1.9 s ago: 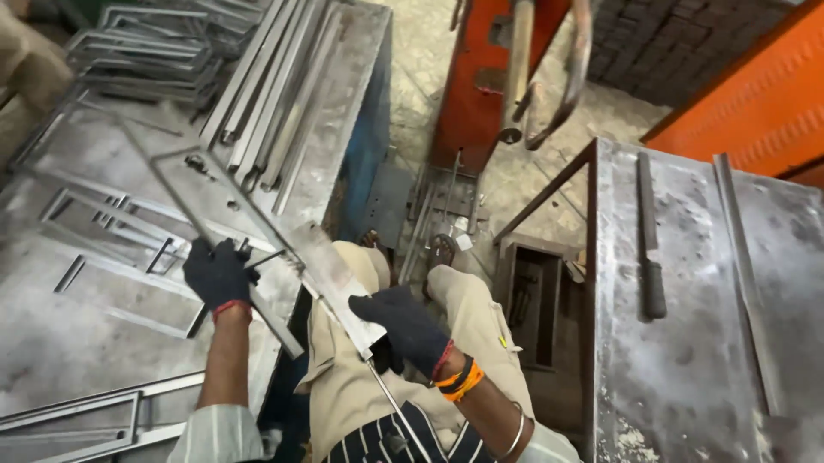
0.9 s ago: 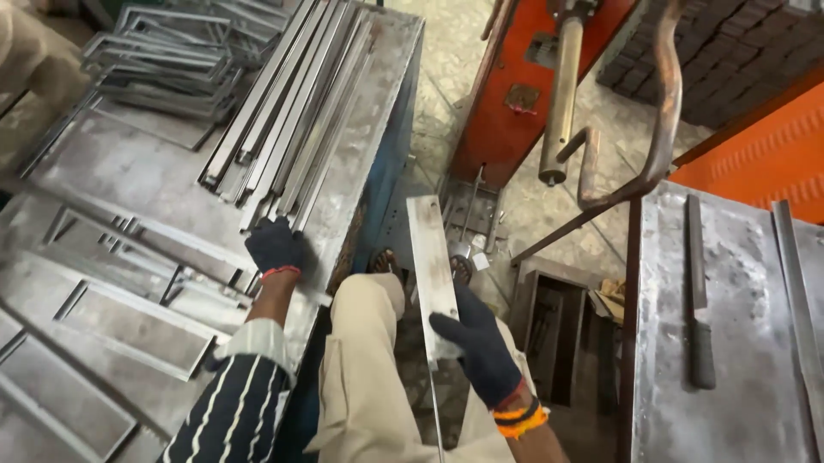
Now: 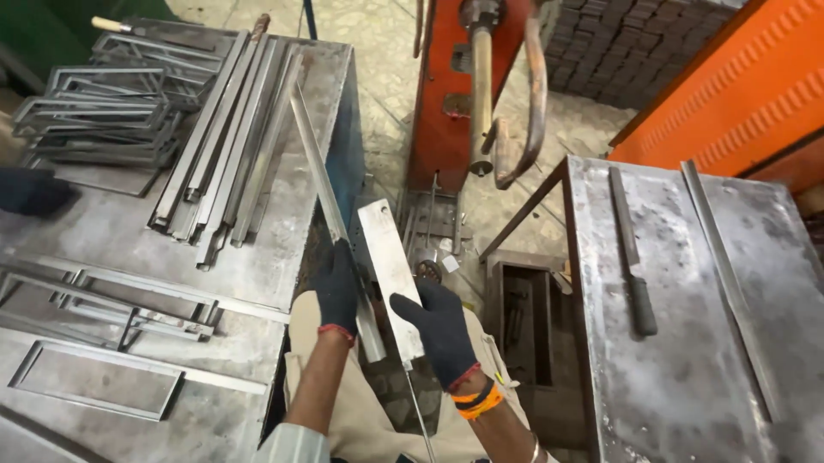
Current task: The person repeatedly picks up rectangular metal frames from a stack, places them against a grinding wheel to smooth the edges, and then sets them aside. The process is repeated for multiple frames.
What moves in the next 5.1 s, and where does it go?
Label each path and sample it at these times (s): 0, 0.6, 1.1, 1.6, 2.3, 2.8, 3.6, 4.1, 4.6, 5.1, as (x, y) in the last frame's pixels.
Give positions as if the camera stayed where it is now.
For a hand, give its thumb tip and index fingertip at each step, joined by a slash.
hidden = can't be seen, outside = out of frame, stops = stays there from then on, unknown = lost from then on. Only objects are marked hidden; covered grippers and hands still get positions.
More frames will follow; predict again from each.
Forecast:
flat metal jig plate with rod: (391, 279) (430, 195) (414, 217) (366, 254) (352, 287) (365, 271) (383, 264) (400, 252) (454, 252) (528, 273)
long metal channel strip: (335, 225) (421, 170) (406, 219) (362, 272) (337, 306) (358, 293) (385, 276) (402, 276) (464, 289) (553, 326)
rectangular metal frame with side rail: (75, 309) (75, 309) (75, 309) (75, 309) (77, 306) (205, 244) (327, 262) (358, 263) (434, 275) (556, 309)
left hand: (343, 246)/(353, 255) (407, 299)/(416, 291) (400, 200)/(410, 198) (338, 216)/(356, 215) (185, 307)/(193, 311) (252, 190)/(258, 174) (255, 117)/(251, 128) (293, 116)/(305, 132) (399, 265)/(370, 213) (471, 270)/(452, 205)
right hand: (396, 301)/(393, 291) (421, 238)/(437, 217) (419, 259)/(428, 239) (407, 306)/(377, 315) (394, 316)/(368, 354) (401, 315)/(382, 340) (419, 334)/(406, 350) (429, 321)/(418, 338) (474, 330)/(444, 322) (536, 368)/(507, 401)

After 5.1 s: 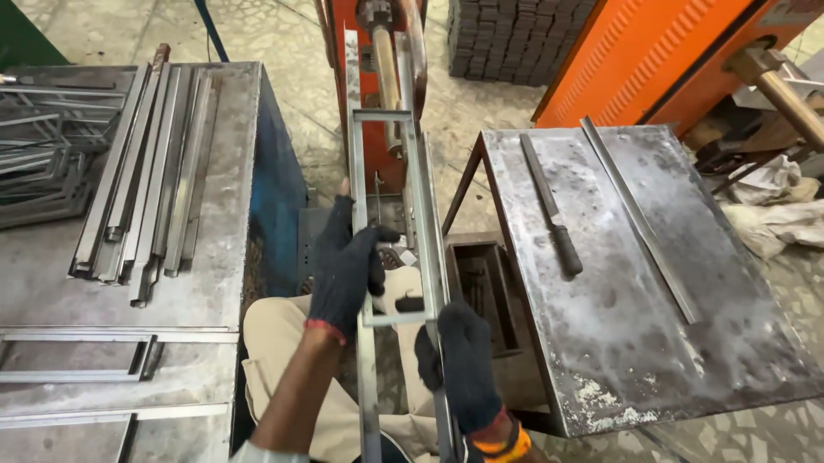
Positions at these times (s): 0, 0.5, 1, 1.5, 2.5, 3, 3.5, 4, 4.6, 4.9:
flat metal jig plate with rod: (427, 225) (414, 201) (409, 211) (411, 165) hidden hidden hidden hidden (299, 248) (264, 338)
long metal channel strip: (427, 251) (421, 222) (414, 220) (417, 177) (420, 136) (412, 215) (408, 256) (378, 244) (298, 262) (155, 293)
rectangular metal frame with side rail: (390, 219) (383, 174) (377, 171) (380, 123) (386, 92) (380, 185) (373, 241) (340, 223) (252, 244) (96, 300)
left hand: (373, 232)/(346, 178) (370, 198)/(348, 150) (361, 195)/(362, 176) (368, 180)/(373, 170) (372, 136)/(370, 116) (363, 237)/(363, 214) (351, 299)/(351, 270) (329, 275)/(323, 245) (261, 283)/(257, 272) (124, 327)/(111, 320)
right hand: (450, 306)/(433, 342) (433, 259)/(419, 295) (423, 274)/(414, 294) (419, 203)/(404, 204) (427, 157)/(412, 166) (416, 274)/(417, 252) (402, 344)/(399, 316) (364, 281)/(369, 305) (313, 294)/(339, 304) (289, 356)/(304, 369)

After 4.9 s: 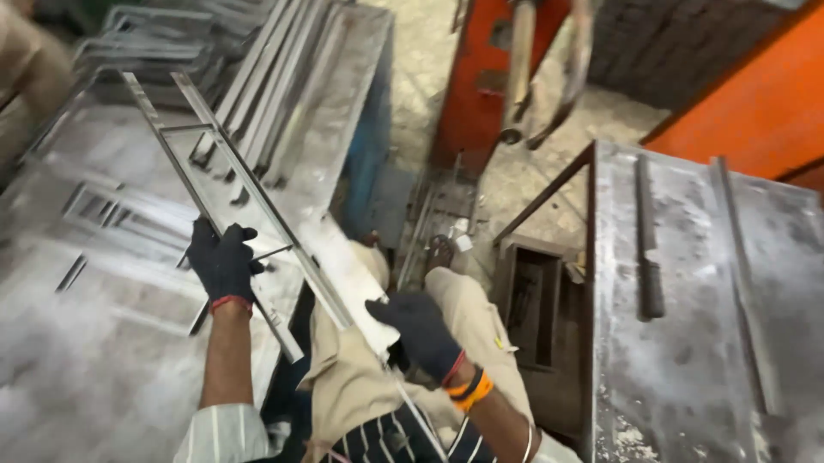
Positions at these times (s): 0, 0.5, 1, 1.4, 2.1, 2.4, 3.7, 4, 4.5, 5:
flat metal jig plate with rod: (350, 283) (365, 269) (404, 247) (430, 237) (442, 234) (398, 241) (374, 184) (400, 187) (423, 183) (423, 185)
long metal channel strip: (264, 206) (148, 330) (110, 336) stops
rectangular metal frame with side rail: (221, 195) (99, 347) (90, 362) stops
long metal channel strip: hidden hidden hidden hidden hidden hidden hidden hidden (315, 93) (335, 125)
left hand: (237, 227)/(228, 217) (114, 369)/(109, 379) (338, 287)/(332, 288) (342, 307)/(332, 300) (342, 289)/(332, 261) (390, 218)/(400, 212) (366, 162)/(378, 158) (390, 164)/(399, 160) (283, 156)/(284, 157) (334, 184)/(319, 170)
right hand: (368, 309)/(375, 325) (380, 299)/(367, 294) (402, 290)/(397, 257) (426, 284)/(430, 237) (436, 262)/(431, 244) (445, 252)/(437, 265) (548, 272)/(541, 277) (430, 206)/(418, 204) (419, 197)/(416, 194) (420, 202)/(416, 191)

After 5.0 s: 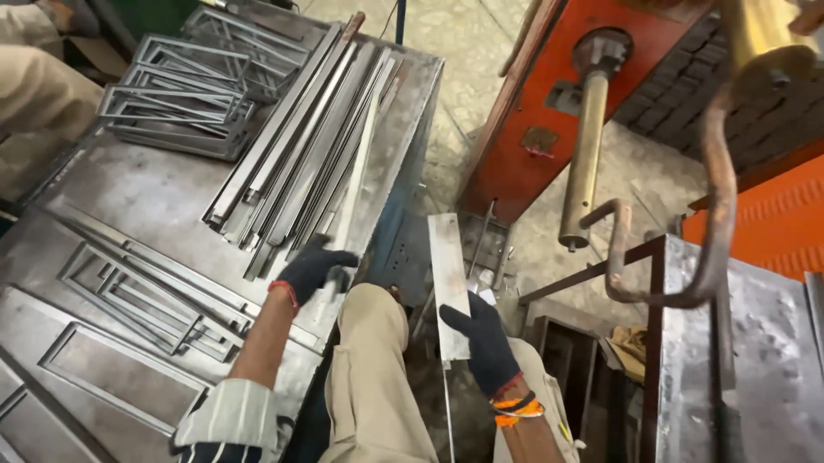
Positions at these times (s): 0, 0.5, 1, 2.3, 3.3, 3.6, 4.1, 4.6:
flat metal jig plate with rod: (449, 286) (445, 258) (499, 252) (410, 294) (429, 292) (423, 289) (465, 305) (557, 338)
long metal channel strip: (354, 193) (425, 197) (480, 259) (412, 321) (426, 319) (417, 313) (463, 320) (546, 368)
rectangular metal frame with side rail: (122, 379) (122, 379) (122, 379) (119, 375) (162, 328) (265, 263) (441, 297) (555, 392)
left hand: (346, 260)/(332, 240) (424, 286)/(432, 301) (436, 305)/(455, 310) (163, 347)/(179, 343) (224, 296)/(230, 294) (287, 190)/(283, 182) (392, 181)/(394, 150) (476, 314)/(475, 268)
right hand: (445, 309)/(440, 290) (438, 295)/(456, 292) (486, 285)/(502, 277) (462, 338)/(431, 380) (467, 333)/(430, 372) (457, 349)/(427, 376) (488, 385)/(456, 381) outside/(523, 430)

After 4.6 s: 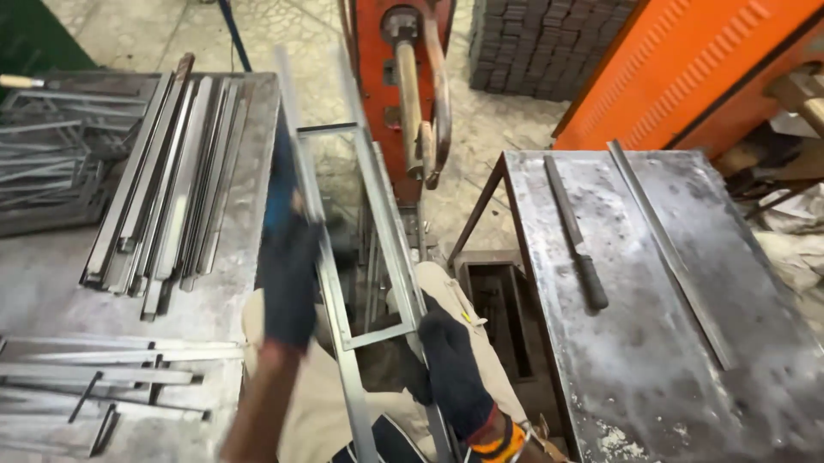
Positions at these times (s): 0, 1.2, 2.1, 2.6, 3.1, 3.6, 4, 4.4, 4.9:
flat metal jig plate with rod: (394, 225) (441, 250) (430, 197) (381, 227) (334, 255) (288, 283) (293, 360) (312, 300) (355, 297)
long metal channel strip: (395, 251) (453, 243) (450, 153) (426, 269) (426, 294) (253, 273) outside outside outside
rectangular metal frame with side rail: (354, 235) (419, 217) (420, 114) (390, 253) (392, 255) (200, 250) outside outside outside
left hand: (317, 227)/(311, 197) (391, 264)/(394, 232) (399, 142)/(403, 146) (360, 292)/(362, 266) (365, 295)/(367, 275) (223, 269)/(218, 267) outside (171, 344)/(166, 332) (247, 269)/(224, 269)
right hand: (426, 313)/(400, 307) (454, 320)/(436, 345) (457, 185)/(448, 209) (408, 366)/(408, 339) (414, 357)/(414, 328) (315, 323)/(341, 321) (315, 374)/(307, 379) (321, 334)/(310, 318) (360, 325)/(355, 304)

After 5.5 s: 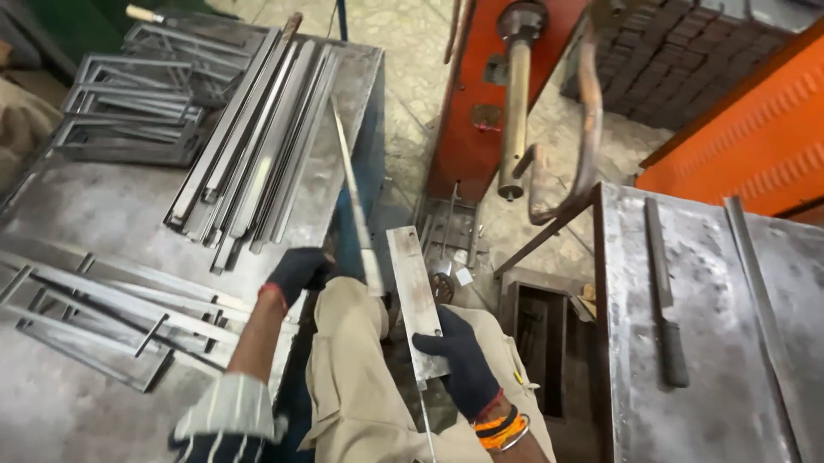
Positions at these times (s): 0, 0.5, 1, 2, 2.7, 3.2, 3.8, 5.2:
flat metal jig plate with rod: (417, 302) (441, 293) (441, 294) (401, 242) (355, 274) (325, 278) (358, 256) (549, 288)
long metal channel strip: (357, 199) (405, 267) (405, 267) hidden hidden hidden hidden hidden
long metal channel strip: (306, 154) (306, 154) (307, 143) (387, 216) (347, 292) (319, 304) (350, 284) (578, 330)
rectangular metal frame with side rail: (80, 309) (80, 309) (80, 309) (80, 309) (80, 309) (100, 304) (149, 225) (557, 273)
left hand: (327, 257)/(328, 265) (328, 233)/(311, 224) (276, 223)/(270, 223) (391, 272)/(395, 275) (326, 239)/(340, 241) (206, 278)/(212, 268) (213, 230)/(213, 211) (490, 265)/(489, 242)
right hand: (415, 340)/(407, 310) (441, 334)/(432, 300) (445, 329)/(437, 308) (404, 278)/(423, 270) (386, 311)/(376, 300) (376, 315)/(356, 342) (398, 305)/(377, 334) (552, 354)/(525, 376)

